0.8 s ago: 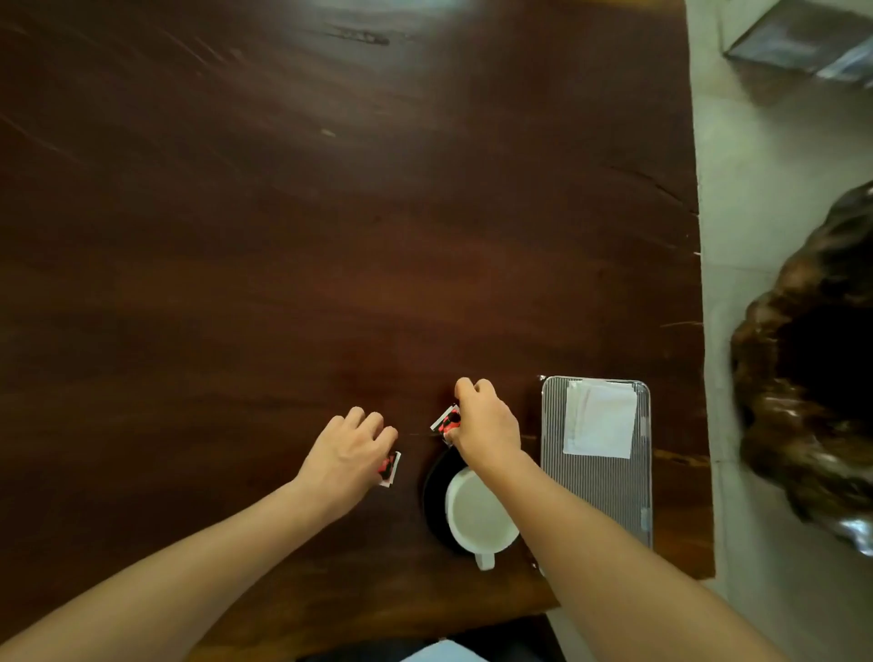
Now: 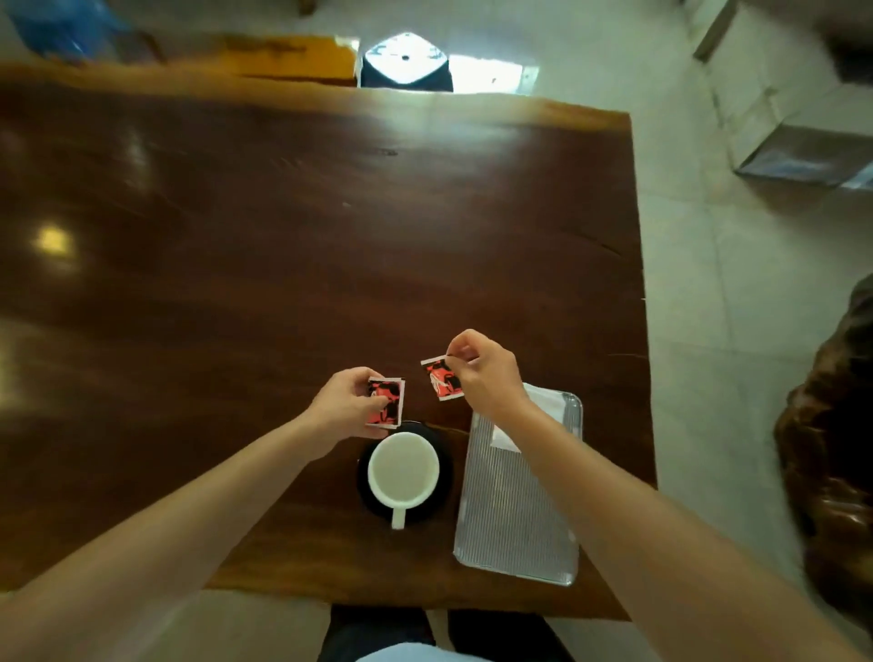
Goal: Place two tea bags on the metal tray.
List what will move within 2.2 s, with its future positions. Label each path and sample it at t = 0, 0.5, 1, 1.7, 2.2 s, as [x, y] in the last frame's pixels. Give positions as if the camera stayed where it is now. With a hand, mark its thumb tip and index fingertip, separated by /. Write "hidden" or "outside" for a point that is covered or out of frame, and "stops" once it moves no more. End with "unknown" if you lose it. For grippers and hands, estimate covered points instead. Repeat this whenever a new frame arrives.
red and black tea bag packet: [386, 403] hidden hidden [496, 507] [491, 513]
red and black tea bag packet: [445, 377] [538, 468] [544, 500] [561, 515] [545, 519]
left hand: [387, 403]/[391, 392] [522, 440]/[543, 450] [538, 481]/[538, 468] [501, 518]/[507, 530] [491, 518]/[477, 521]
right hand: [451, 357]/[448, 356] [525, 426]/[520, 428] [549, 484]/[552, 486] [568, 517]/[562, 514] [552, 520]/[557, 522]

